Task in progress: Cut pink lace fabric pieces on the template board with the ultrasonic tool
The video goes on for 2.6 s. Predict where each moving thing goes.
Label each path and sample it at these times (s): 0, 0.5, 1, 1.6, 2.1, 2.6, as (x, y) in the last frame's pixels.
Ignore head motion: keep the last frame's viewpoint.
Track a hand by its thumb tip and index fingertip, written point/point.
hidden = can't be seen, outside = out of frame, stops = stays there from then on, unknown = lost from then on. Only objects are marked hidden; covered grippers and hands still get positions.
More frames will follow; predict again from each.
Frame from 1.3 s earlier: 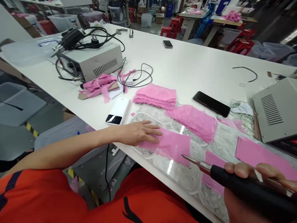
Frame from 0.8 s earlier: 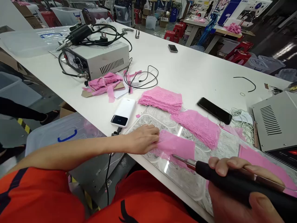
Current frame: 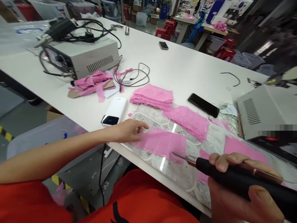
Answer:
black handheld ultrasonic tool: (251, 184) (284, 209) (285, 206) (289, 210) outside outside
pink lace fabric piece: (161, 143) (162, 143) (164, 143) (165, 145) (169, 144) (169, 144)
left hand: (142, 139)/(148, 131) (144, 137)/(154, 129) (152, 136)/(155, 138) (164, 134)/(166, 136) (168, 126)/(169, 122) (177, 168)/(186, 163)
right hand: (253, 187)/(249, 167) (273, 201)/(272, 180) (269, 198)/(268, 178) (276, 204)/(275, 185) (277, 204)/(278, 186) outside

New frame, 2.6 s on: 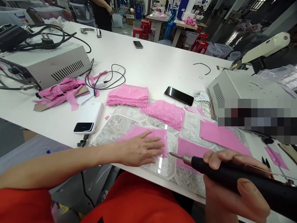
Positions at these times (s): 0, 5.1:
left hand: (155, 162)/(164, 155) (118, 149)/(124, 151)

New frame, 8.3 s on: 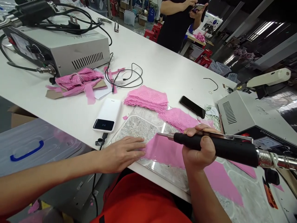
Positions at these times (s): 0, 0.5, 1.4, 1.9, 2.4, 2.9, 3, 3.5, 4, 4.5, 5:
black handheld ultrasonic tool: (219, 147) (218, 148) (214, 154) (211, 155) (203, 159) (201, 159) (203, 159) (273, 168) (273, 165) (268, 162) (278, 166)
left hand: (136, 157)/(146, 156) (134, 159)/(145, 157) (132, 162)/(144, 160) (130, 167)/(142, 165) (130, 167)/(142, 165) (131, 167)/(141, 165) (131, 167)/(141, 165) (147, 148)/(158, 147) (160, 148)/(166, 142) (162, 148)/(168, 143) (182, 158)/(185, 149)
right hand: (203, 137)/(205, 132) (202, 138)/(204, 134) (198, 143)/(198, 139) (196, 146)/(197, 141) (192, 153)/(190, 144) (185, 152)/(185, 145) (186, 152)/(186, 145) (253, 153)/(252, 149) (254, 153)/(256, 149) (248, 149)/(251, 146) (256, 152)/(259, 149)

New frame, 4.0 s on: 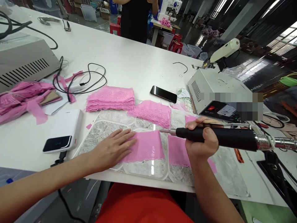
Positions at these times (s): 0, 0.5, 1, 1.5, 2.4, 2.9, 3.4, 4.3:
black handheld ultrasonic tool: (218, 137) (214, 135) (222, 136) (219, 136) (218, 136) (207, 135) (203, 135) (187, 133)
left hand: (129, 150)/(137, 141) (132, 149)/(139, 141) (155, 152)/(159, 141) (155, 152)/(159, 141) (150, 153)/(155, 141) (124, 155)/(133, 142) (123, 156)/(131, 143) (123, 158)/(130, 144)
right hand: (204, 130)/(205, 125) (199, 128)/(201, 124) (206, 129)/(208, 125) (203, 128)/(205, 124) (201, 128)/(203, 125) (191, 128)/(194, 124) (188, 128)/(190, 125) (171, 127)/(174, 124)

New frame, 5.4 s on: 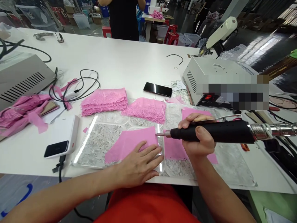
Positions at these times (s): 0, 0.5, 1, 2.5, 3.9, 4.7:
black handheld ultrasonic tool: (214, 133) (224, 132) (221, 135) (230, 122) (240, 127) (232, 129)
left hand: (160, 174)/(163, 159) (159, 173)/(164, 159) (158, 173)/(164, 160) (172, 156)/(174, 145) (176, 167)/(176, 154) (172, 173)/(175, 162)
right hand: (196, 128)/(196, 123) (202, 128)/(202, 124) (202, 133)/(199, 128) (213, 117)/(213, 113) (220, 124)/(219, 119) (213, 127)/(211, 124)

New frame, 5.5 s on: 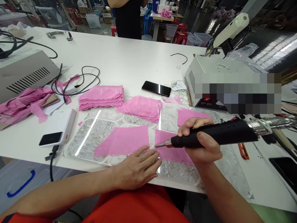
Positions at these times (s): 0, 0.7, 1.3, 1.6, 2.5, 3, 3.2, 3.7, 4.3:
black handheld ultrasonic tool: (216, 135) (251, 140) (238, 137) (252, 135) (291, 145) (282, 140) outside outside outside
left hand: (157, 173)/(162, 162) (162, 150)/(164, 138) (161, 150)/(163, 137) (161, 149)/(163, 138) (160, 147)/(163, 137) (160, 147)/(163, 136) (167, 159)/(171, 146) (196, 189)/(200, 170) (198, 189)/(201, 170)
right hand: (197, 134)/(195, 130) (230, 132)/(231, 127) (218, 129)/(220, 125) (231, 129)/(232, 125) (262, 135)/(262, 132) (256, 132)/(259, 131) (276, 141)/(276, 137) (279, 149)/(278, 144) outside/(295, 151)

